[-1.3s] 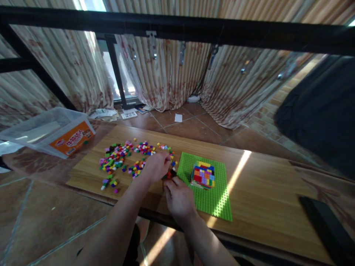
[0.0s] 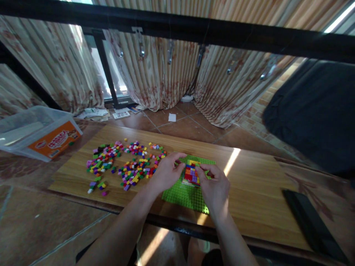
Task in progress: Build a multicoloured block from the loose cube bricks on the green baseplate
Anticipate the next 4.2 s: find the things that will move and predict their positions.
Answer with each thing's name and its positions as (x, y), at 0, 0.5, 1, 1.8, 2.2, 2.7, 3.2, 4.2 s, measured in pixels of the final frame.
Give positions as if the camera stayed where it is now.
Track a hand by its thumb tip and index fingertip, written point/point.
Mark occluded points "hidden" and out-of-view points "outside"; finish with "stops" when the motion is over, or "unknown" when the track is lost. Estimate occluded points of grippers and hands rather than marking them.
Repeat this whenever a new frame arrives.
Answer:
left hand: (183, 164)/(188, 157) (185, 167)/(192, 159) (185, 167)/(192, 160) (186, 166)/(192, 159) (186, 167)/(192, 160) (166, 157)/(171, 153) (151, 164)/(157, 165) (156, 166)/(161, 167)
right hand: (199, 167)/(199, 168) (193, 167)/(193, 170) (195, 167)/(194, 167) (195, 162)/(196, 159) (194, 162)/(194, 161) (212, 158)/(207, 160) stops

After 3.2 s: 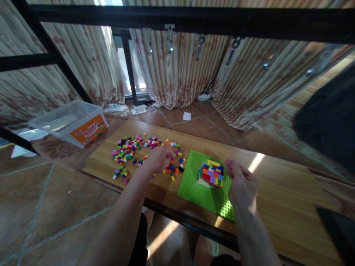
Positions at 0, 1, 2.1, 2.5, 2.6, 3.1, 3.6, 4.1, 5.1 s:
left hand: (168, 159)/(174, 160) (172, 161)/(177, 163) (212, 166)/(215, 163) (203, 158)/(207, 157) (206, 160)/(209, 158) (207, 161)/(211, 159) (207, 161)/(211, 159) (206, 161)/(210, 160) (212, 163)/(211, 162)
right hand: (233, 162)/(228, 163) (232, 161)/(227, 163) (221, 167)/(218, 162) (223, 167)/(218, 164) (222, 167)/(216, 164) (220, 167)/(216, 165) (220, 166)/(216, 167) (218, 166)/(215, 166) (222, 163)/(222, 160)

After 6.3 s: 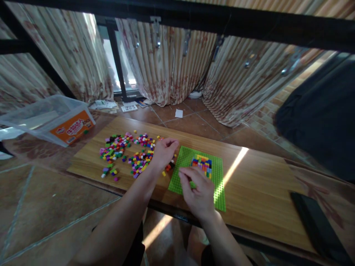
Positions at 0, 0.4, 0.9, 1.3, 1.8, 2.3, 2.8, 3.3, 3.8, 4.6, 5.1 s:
yellow cube brick: (164, 174) (164, 174) (164, 174) (181, 168) (202, 161) stops
left hand: (178, 143)/(180, 145) (174, 142)/(176, 144) (176, 144)/(178, 145) (183, 149)/(186, 150) (196, 157)/(199, 156) (195, 158)/(199, 155) (196, 158)/(199, 155) (201, 165)/(201, 157) (201, 163)/(202, 158) (195, 155)/(196, 151) (175, 141)/(176, 140)
right hand: (184, 174)/(179, 172) (168, 178)/(165, 176) (165, 176)/(161, 174) (209, 163)/(207, 160) (202, 164)/(201, 161) (210, 162)/(207, 161) (207, 161)/(204, 161) (204, 159)/(206, 160) (203, 159)/(206, 159) (227, 156)/(224, 157) (174, 174)/(169, 173)

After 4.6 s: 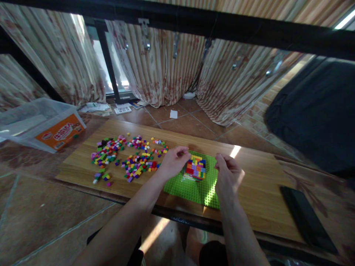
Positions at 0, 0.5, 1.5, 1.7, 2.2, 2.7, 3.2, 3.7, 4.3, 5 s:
orange cube brick: hidden (164, 168) hidden hidden (167, 168) (180, 165) (203, 162) (199, 160) stops
left hand: (189, 155)/(190, 151) (169, 142)/(170, 141) (167, 145)/(168, 143) (168, 145)/(170, 144) (171, 146)/(172, 145) (173, 147)/(175, 146) (188, 155)/(190, 154) (193, 158)/(194, 156) (192, 158)/(194, 156) (198, 160)/(196, 157)
right hand: (220, 155)/(217, 156) (169, 176)/(164, 175) (165, 171)/(163, 169) (166, 171)/(164, 169) (169, 172)/(165, 170) (185, 166)/(178, 164) (207, 162)/(201, 162) (203, 163)/(199, 161) stops

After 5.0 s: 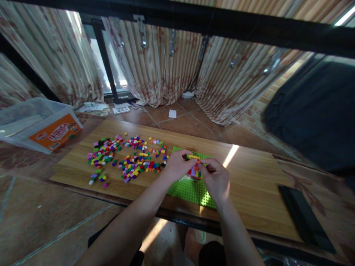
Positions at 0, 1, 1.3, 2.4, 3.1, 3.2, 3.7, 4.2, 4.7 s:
black cube brick: hidden hidden hidden hidden (164, 166) (164, 166) (164, 166) (161, 167) (160, 172)
left hand: (196, 160)/(194, 157) (196, 162)/(196, 157) (197, 162)/(197, 158) (180, 148)/(182, 149) (159, 138)/(159, 139) (157, 138)/(157, 139) (152, 140)/(154, 141) (155, 142)/(157, 143) (160, 144)/(162, 143)
right hand: (200, 164)/(199, 163) (200, 162)/(200, 162) (200, 162)/(201, 162) (216, 158)/(212, 163) (165, 174)/(160, 170) (165, 172)/(160, 167) (160, 169)/(158, 162) (161, 169)/(160, 168) (162, 173)/(158, 172)

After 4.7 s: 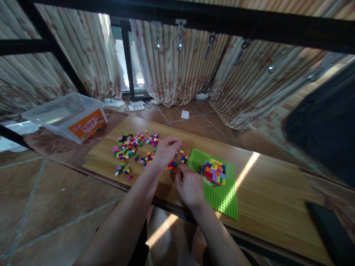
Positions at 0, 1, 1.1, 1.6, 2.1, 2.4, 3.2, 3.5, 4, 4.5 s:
black cube brick: (177, 171) (218, 171) (217, 169) (216, 171) (216, 170) (218, 170) (218, 171) (218, 171) hidden hidden
left hand: (183, 143)/(184, 143) (199, 150)/(200, 151) (199, 151)/(200, 152) (199, 150)/(200, 151) (200, 152)/(202, 154) stops
right hand: (181, 172)/(177, 170) (221, 172)/(220, 171) (220, 171)/(219, 170) (220, 173)/(217, 172) (219, 173)/(218, 170) (220, 173)/(218, 170) (226, 168)/(225, 164) (220, 167)/(221, 161) stops

